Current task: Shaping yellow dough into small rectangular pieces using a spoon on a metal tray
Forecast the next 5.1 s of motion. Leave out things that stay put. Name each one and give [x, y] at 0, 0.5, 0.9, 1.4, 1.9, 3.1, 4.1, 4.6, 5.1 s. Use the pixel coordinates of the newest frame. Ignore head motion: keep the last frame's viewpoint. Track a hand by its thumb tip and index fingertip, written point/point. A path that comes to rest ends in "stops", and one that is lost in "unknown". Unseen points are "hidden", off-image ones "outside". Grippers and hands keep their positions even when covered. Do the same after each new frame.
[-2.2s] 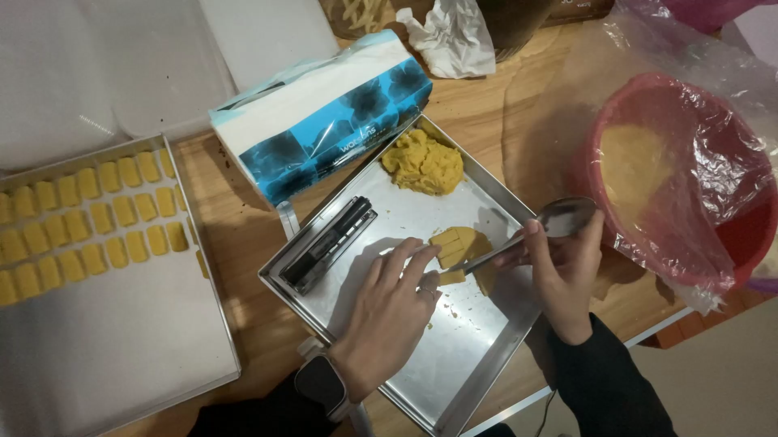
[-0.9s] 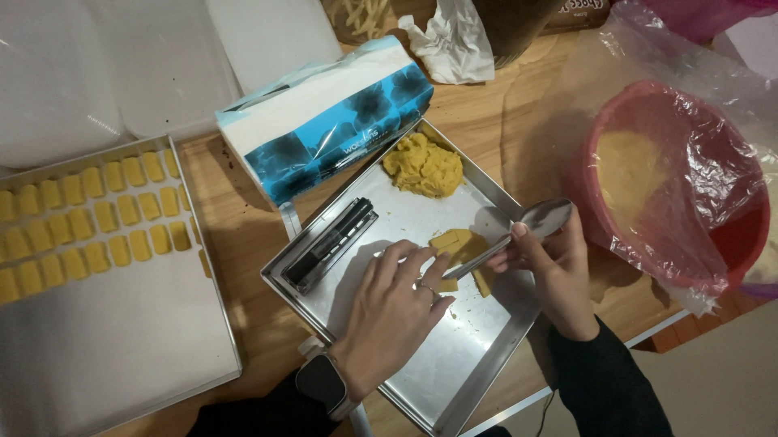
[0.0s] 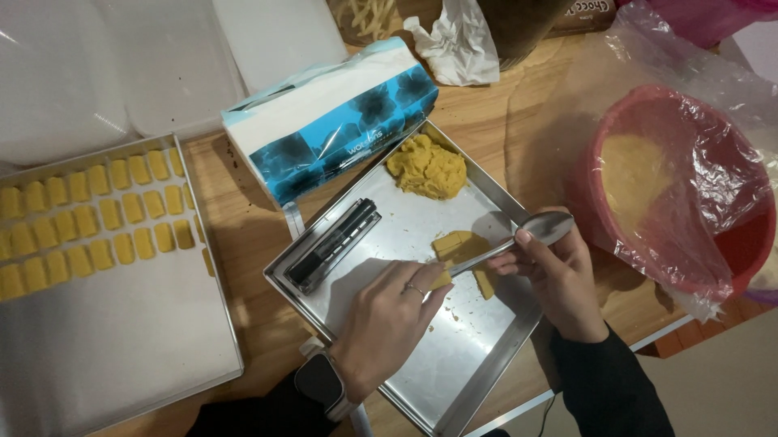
metal spoon: [512, 243] [509, 245] [520, 239] [524, 235] [516, 243] [468, 273] [472, 273] [481, 275] [476, 281]
small rectangular yellow dough piece: [440, 280] [438, 283] [447, 275] [453, 277] [468, 316] [432, 356] [436, 346] [442, 342] [439, 348]
left hand: [448, 290]/[445, 267] [452, 292]/[446, 264] [457, 296]/[448, 259] [457, 299]/[446, 265] [472, 345]/[484, 293] [458, 313]/[459, 316] [468, 306]/[467, 308] [473, 305]/[474, 308] [471, 309]/[473, 317]
right hand: [518, 235]/[525, 232] [517, 238]/[524, 232] [530, 231]/[537, 223] [532, 227]/[543, 227] [517, 233]/[524, 228] unknown

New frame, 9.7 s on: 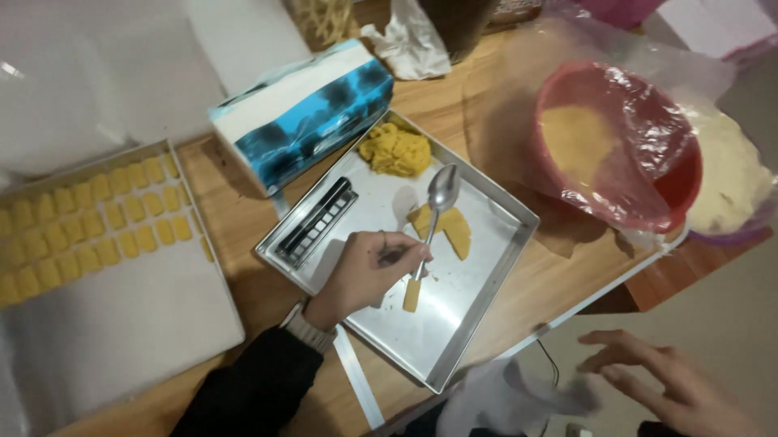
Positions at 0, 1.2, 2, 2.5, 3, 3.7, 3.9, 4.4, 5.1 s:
metal spoon: [432, 227] [464, 186] [460, 193] [457, 196] [461, 185] [459, 178] [456, 177] [467, 192] [444, 226]
small rectangular yellow dough piece: [412, 295] [435, 246] [434, 256] [433, 263] [424, 243] [403, 227] [397, 224] [445, 258] [446, 297]
left hand: [427, 251]/[433, 258] [440, 271]/[440, 216] [440, 277]/[443, 225] [442, 284]/[450, 245] [436, 262]/[434, 207] [419, 237]/[411, 201] [410, 230]/[407, 205] [437, 286]/[434, 205] [442, 317]/[455, 286]
right hand: [600, 365]/[573, 347] [482, 128]/[469, 143] [474, 133]/[461, 149] [466, 141]/[456, 157] [483, 132]/[470, 145] [488, 131]/[474, 144] [485, 136]/[475, 143] [467, 141]/[462, 156] [432, 180]/[419, 195]

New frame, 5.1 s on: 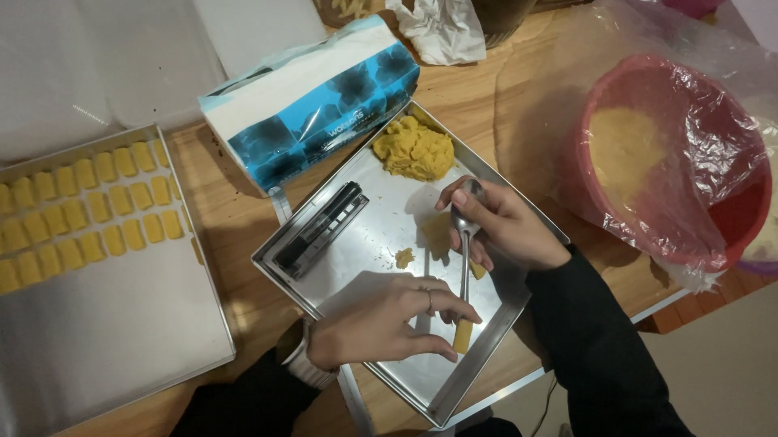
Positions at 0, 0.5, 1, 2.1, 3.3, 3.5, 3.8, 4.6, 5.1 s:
metal spoon: [466, 249] [466, 246] [467, 244] [494, 200] [482, 193] [480, 193] [486, 192] [499, 186] [496, 189]
small rectangular yellow dough piece: [462, 335] [461, 331] [457, 330] [441, 265] [412, 245] [410, 241] [409, 241] [181, 234] hidden
left hand: [455, 359]/[474, 324] [457, 357]/[473, 321] [459, 355]/[471, 320] [453, 298]/[450, 233] [424, 256]/[417, 220] [430, 259]/[412, 218] [412, 255]/[411, 224] [190, 255]/[194, 220] [151, 267]/[149, 260]
right hand: [457, 196]/[440, 210] [460, 189]/[445, 206] [459, 187]/[445, 206] [515, 147]/[498, 165] [511, 156]/[496, 161] [515, 154]/[501, 153] [510, 155]/[507, 159] [534, 146]/[522, 158] [525, 150]/[519, 160]

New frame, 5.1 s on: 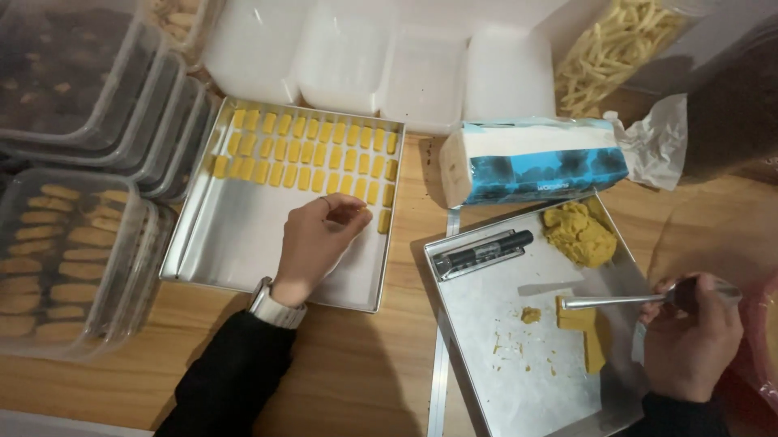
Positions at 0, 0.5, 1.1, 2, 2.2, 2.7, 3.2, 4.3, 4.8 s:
metal spoon: [652, 299] [646, 299] [646, 301] [648, 298] [670, 289] [687, 286] [681, 294] [684, 286] [717, 303]
left hand: [370, 214]/[364, 209] [370, 212]/[366, 213] [366, 208]/[364, 210] [369, 208]/[364, 207] [370, 208]/[363, 203] [429, 216]/[432, 187] [350, 219]/[349, 234] [368, 205]/[358, 224] [522, 285]/[517, 287]
right hand: [702, 279]/[690, 285] [693, 277]/[678, 281] [694, 278]/[679, 283] [695, 276]/[679, 281] [701, 283]/[699, 276] [714, 287]/[717, 275] [716, 283]/[703, 280] [700, 283]/[699, 274] [764, 301]/[752, 290]

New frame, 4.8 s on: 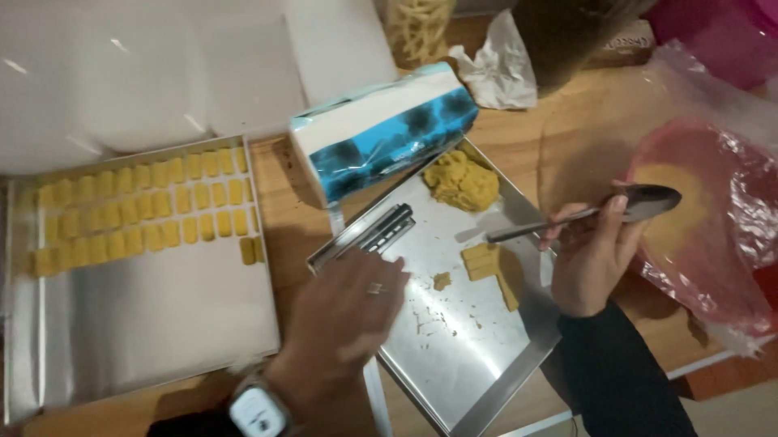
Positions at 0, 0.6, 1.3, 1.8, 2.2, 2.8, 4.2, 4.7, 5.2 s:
metal spoon: [585, 214] [576, 206] [561, 223] [547, 234] [579, 228] [562, 248] [550, 250] [548, 251] [555, 249]
left hand: [399, 273]/[396, 276] [453, 269]/[462, 259] [464, 277]/[467, 261] [462, 273]/[463, 249] [439, 274]/[451, 247] [446, 275]/[458, 258] [433, 267]/[449, 254] stops
right hand: [618, 199]/[609, 190] [584, 200]/[575, 189] [563, 214]/[562, 203] [529, 242]/[523, 231] [573, 224]/[545, 228] [558, 234]/[530, 248] [547, 239]/[535, 244] [540, 239]/[524, 247] [542, 237]/[524, 253]

